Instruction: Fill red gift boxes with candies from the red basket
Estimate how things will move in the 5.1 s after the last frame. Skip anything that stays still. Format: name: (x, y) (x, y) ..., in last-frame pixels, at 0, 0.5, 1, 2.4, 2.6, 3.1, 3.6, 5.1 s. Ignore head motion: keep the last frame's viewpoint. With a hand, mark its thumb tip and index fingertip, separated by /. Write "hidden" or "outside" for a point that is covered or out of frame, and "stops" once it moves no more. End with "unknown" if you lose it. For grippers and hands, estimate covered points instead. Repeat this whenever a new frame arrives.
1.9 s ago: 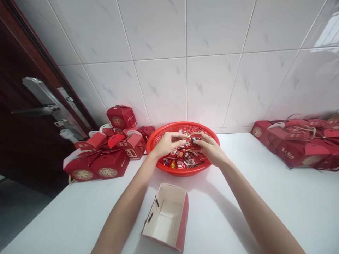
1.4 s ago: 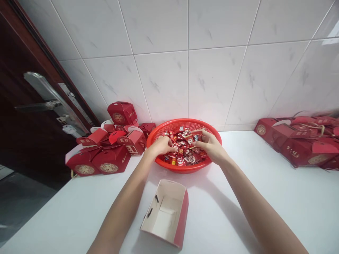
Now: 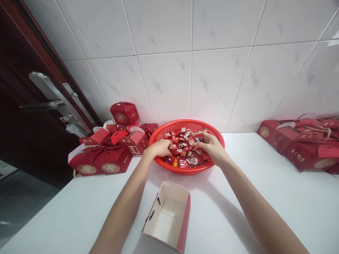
left hand: (171, 156)/(171, 152) (184, 160)/(185, 153) unknown
right hand: (193, 143)/(193, 137) (195, 142)/(194, 135) (194, 143)/(194, 134) (194, 136)/(197, 133) (194, 135)/(198, 133) (193, 138)/(194, 133) (193, 138)/(194, 133) (194, 135)/(198, 133)

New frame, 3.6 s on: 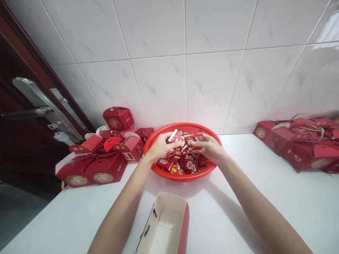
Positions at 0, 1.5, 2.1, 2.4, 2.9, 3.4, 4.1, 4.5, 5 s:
left hand: (187, 142)/(183, 140) (175, 161)/(180, 153) (175, 164)/(179, 153) (178, 162)/(179, 152) (166, 153)/(172, 147) (171, 155)/(173, 152) (168, 142)/(171, 140) (172, 144)/(173, 143) (175, 146)/(174, 143)
right hand: (190, 143)/(191, 137) (191, 139)/(195, 137) (191, 135)/(194, 136) stops

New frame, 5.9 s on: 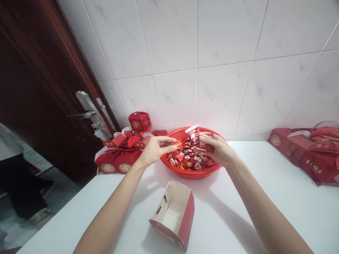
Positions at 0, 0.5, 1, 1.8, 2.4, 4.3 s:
small red gift box with cord handle: (174, 214) (174, 214) (175, 218) (189, 244) (194, 251) (198, 217)
handful of red wrapped candies: (198, 138) (190, 147) (174, 184) (197, 233) (199, 251) (203, 234)
small orange-red wrapped candy: (179, 144) (177, 155) hidden hidden hidden hidden
left hand: (180, 148)/(177, 142) (181, 159)/(177, 151) (168, 216)/(168, 217) outside/(197, 208) outside/(193, 240) (199, 253)/(193, 186)
right hand: (198, 136)/(196, 137) (191, 149)/(188, 148) (180, 187)/(177, 178) (197, 223)/(199, 242) (193, 233)/(188, 226) (221, 247)/(211, 241)

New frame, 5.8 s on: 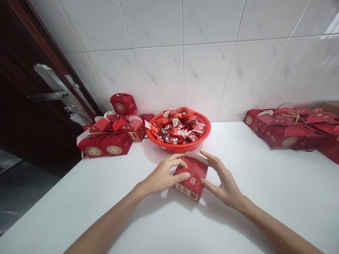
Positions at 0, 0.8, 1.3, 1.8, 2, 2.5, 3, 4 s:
small red gift box with cord handle: (191, 178) (193, 179) (195, 181) (196, 182) (198, 185) (192, 190) (208, 189) (215, 182)
left hand: (191, 175)/(187, 173) (194, 174)/(191, 163) (196, 179)/(193, 166) (187, 168)/(187, 166) (182, 166)/(182, 158) (209, 161)/(205, 149) (223, 157)/(226, 144) (217, 180)/(211, 169)
right hand: (200, 178)/(201, 154) (208, 163)/(203, 160) (207, 161)/(197, 163) (203, 172)/(194, 163) (209, 167)/(196, 163) (201, 178)/(193, 167) (213, 164)/(209, 153) (222, 168)/(221, 162)

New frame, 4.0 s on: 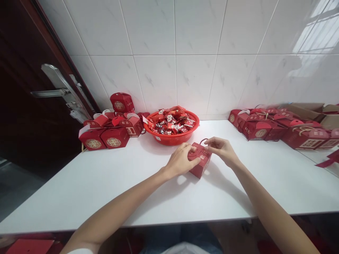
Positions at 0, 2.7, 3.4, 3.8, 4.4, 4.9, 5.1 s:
tall red gift box with oval window: hidden outside outside outside outside (6, 217) (122, 183)
left hand: (201, 158)/(197, 152) (35, 188)/(31, 185) unknown
right hand: (203, 147)/(204, 145) (188, 171)/(182, 168) (185, 179)/(180, 175) (185, 178)/(182, 177) (187, 177)/(183, 179) (185, 175)/(181, 175) (185, 170)/(180, 160)

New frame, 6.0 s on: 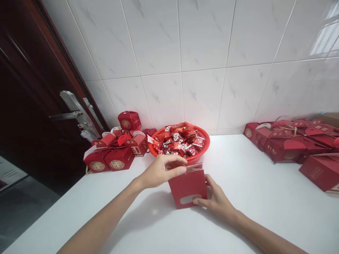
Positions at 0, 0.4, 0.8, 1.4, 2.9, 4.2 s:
red plastic bag: (184, 128) (184, 128) (187, 127) (183, 117) (174, 127) (175, 139)
left hand: (187, 169)/(187, 165) (185, 142)/(186, 144) (185, 125)/(188, 126) (177, 103)/(178, 105) (166, 116)/(166, 116) (170, 129)/(169, 127)
right hand: (192, 198)/(194, 179) (189, 198)/(189, 173) (192, 205)/(191, 170) (193, 201)/(190, 170) (186, 135)/(186, 139) (183, 127)/(181, 126)

